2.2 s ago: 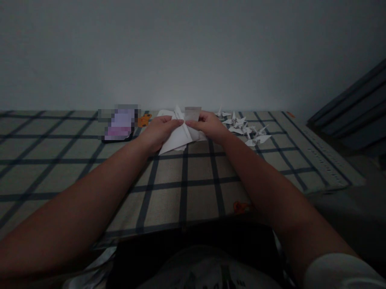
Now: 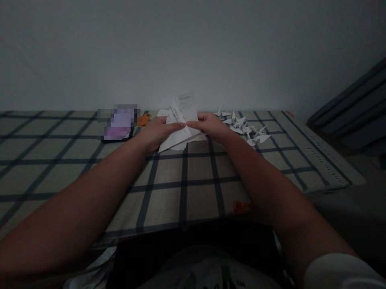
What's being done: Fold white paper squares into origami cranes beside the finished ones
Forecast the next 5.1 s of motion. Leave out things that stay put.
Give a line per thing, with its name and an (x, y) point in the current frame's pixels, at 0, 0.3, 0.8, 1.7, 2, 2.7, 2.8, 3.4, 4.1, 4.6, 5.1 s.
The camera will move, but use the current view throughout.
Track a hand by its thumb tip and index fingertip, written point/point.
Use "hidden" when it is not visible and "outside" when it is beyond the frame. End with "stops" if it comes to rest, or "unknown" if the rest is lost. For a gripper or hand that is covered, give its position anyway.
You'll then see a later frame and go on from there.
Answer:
white printed origami paper square: (176, 131) (175, 131) (175, 130) (174, 128) (173, 128) (173, 127) (173, 126) (171, 125) (169, 121) (173, 123) (180, 120)
narrow white paper strip: (189, 108) (189, 112) (189, 109) (189, 108) (188, 106) (190, 109) (183, 106) (189, 106) (202, 118) hidden hidden
left hand: (186, 126)/(185, 125) (184, 125)/(185, 123) (185, 129)/(184, 124) (184, 127)/(186, 121) (184, 127)/(185, 121) (184, 128)/(185, 118) (184, 127)/(184, 117) (182, 124)/(181, 115) (180, 119)/(177, 115) (181, 118)/(181, 117) (177, 113)/(177, 110)
right hand: (186, 125)/(187, 124) (185, 124)/(187, 123) (186, 127)/(186, 126) (184, 126)/(186, 125) (185, 127)/(188, 128) (186, 125)/(189, 127) (187, 126)/(190, 128) (187, 121)/(193, 126) (207, 122)/(207, 114) (196, 116)/(198, 121) (187, 115)/(193, 120)

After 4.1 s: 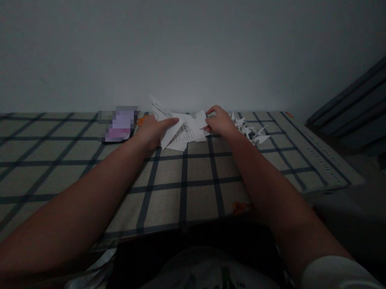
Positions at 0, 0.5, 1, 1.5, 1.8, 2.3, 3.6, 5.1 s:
white printed origami paper square: (168, 123) (172, 125) (179, 121) (184, 125) (178, 120) (177, 116) (179, 113) (183, 118)
left hand: (180, 120)/(177, 117) (181, 119)/(180, 118) (177, 115)/(176, 111) (186, 122)/(189, 115) (186, 124)/(187, 115) (169, 114)/(172, 111) (176, 113)/(181, 112) (181, 119)/(178, 121)
right hand: (207, 123)/(206, 115) (196, 118)/(198, 122) (187, 116)/(193, 121) (189, 107)/(196, 118) (189, 108)/(196, 119) (195, 110)/(201, 117) (182, 135)/(181, 125) (186, 116)/(193, 122)

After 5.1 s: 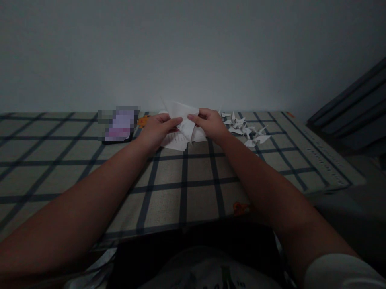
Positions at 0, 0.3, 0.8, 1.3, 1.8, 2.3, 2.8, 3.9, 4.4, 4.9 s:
left hand: (182, 119)/(179, 121) (185, 121)/(184, 121) (185, 121)/(184, 120) (185, 121)/(183, 120) (183, 118)/(179, 123) (180, 115)/(177, 120) (177, 111)/(173, 117) (164, 102)/(162, 110) (158, 101)/(157, 106) (175, 108)/(174, 119)
right hand: (187, 116)/(193, 122) (184, 116)/(194, 126) (186, 115)/(194, 125) (186, 114)/(193, 125) (191, 107)/(198, 121) (190, 106)/(197, 121) (189, 108)/(196, 121) (187, 114)/(196, 125) (186, 117)/(195, 127) (190, 112)/(196, 123)

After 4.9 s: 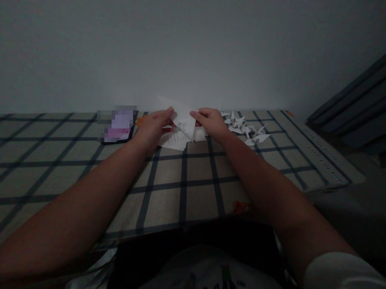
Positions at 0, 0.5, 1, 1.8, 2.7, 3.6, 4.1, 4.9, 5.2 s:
white printed origami paper square: (182, 115) (179, 115) (180, 122) (188, 113) (193, 110) (185, 119) (183, 116) (183, 125) (185, 129)
left hand: (174, 107)/(173, 118) (179, 119)/(174, 123) (182, 124)/(178, 126) (183, 120)/(181, 128) (185, 131)/(184, 133) (182, 122)/(180, 124) (177, 117)/(174, 119) (181, 125)/(178, 108) (185, 129)/(182, 110)
right hand: (189, 111)/(195, 122) (191, 102)/(194, 119) (182, 118)/(197, 131) (191, 109)/(204, 121) (196, 105)/(209, 118) (188, 114)/(202, 125) (191, 111)/(191, 112) (195, 109)/(194, 116) (188, 122)/(191, 126)

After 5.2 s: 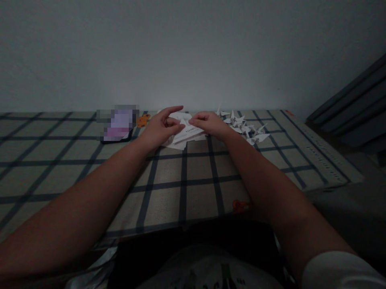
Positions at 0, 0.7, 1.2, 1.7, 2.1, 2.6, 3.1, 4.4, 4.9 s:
white printed origami paper square: (185, 128) (184, 130) (181, 122) (178, 118) (189, 124) (184, 120) (187, 113) (188, 120) (188, 123)
left hand: (185, 128)/(182, 109) (183, 122)/(180, 128) (176, 115)/(173, 121) (172, 110)/(170, 117) (182, 122)/(180, 129) (176, 118)/(177, 124) (183, 119)/(181, 117) (185, 127)/(184, 126) (188, 129)/(185, 132)
right hand: (188, 121)/(191, 126) (185, 121)/(187, 125) (188, 117)/(196, 125) (191, 109)/(194, 122) (191, 112)/(197, 119) (190, 124)/(182, 114) (187, 112)/(186, 118) (188, 116)/(190, 119) (187, 121)/(191, 125)

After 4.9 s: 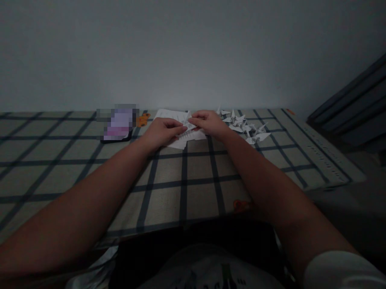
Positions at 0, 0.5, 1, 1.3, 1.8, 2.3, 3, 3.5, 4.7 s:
white printed origami paper square: (188, 122) (186, 119) (185, 120) (186, 118) (189, 115) (186, 115) (185, 114) (191, 120) (192, 122)
left hand: (188, 129)/(185, 131) (186, 125)/(182, 127) (186, 127)/(182, 132) (187, 128)/(183, 131) (187, 125)/(186, 127) (187, 125)/(184, 128) (180, 115)/(180, 122) (183, 119)/(183, 121) (187, 122)/(187, 122)
right hand: (187, 120)/(191, 124) (185, 121)/(190, 125) (184, 123)/(190, 126) (186, 124)/(193, 127) (187, 118)/(196, 123) (183, 121)/(191, 124) (187, 116)/(187, 122) (191, 114)/(188, 119) (186, 112)/(196, 122)

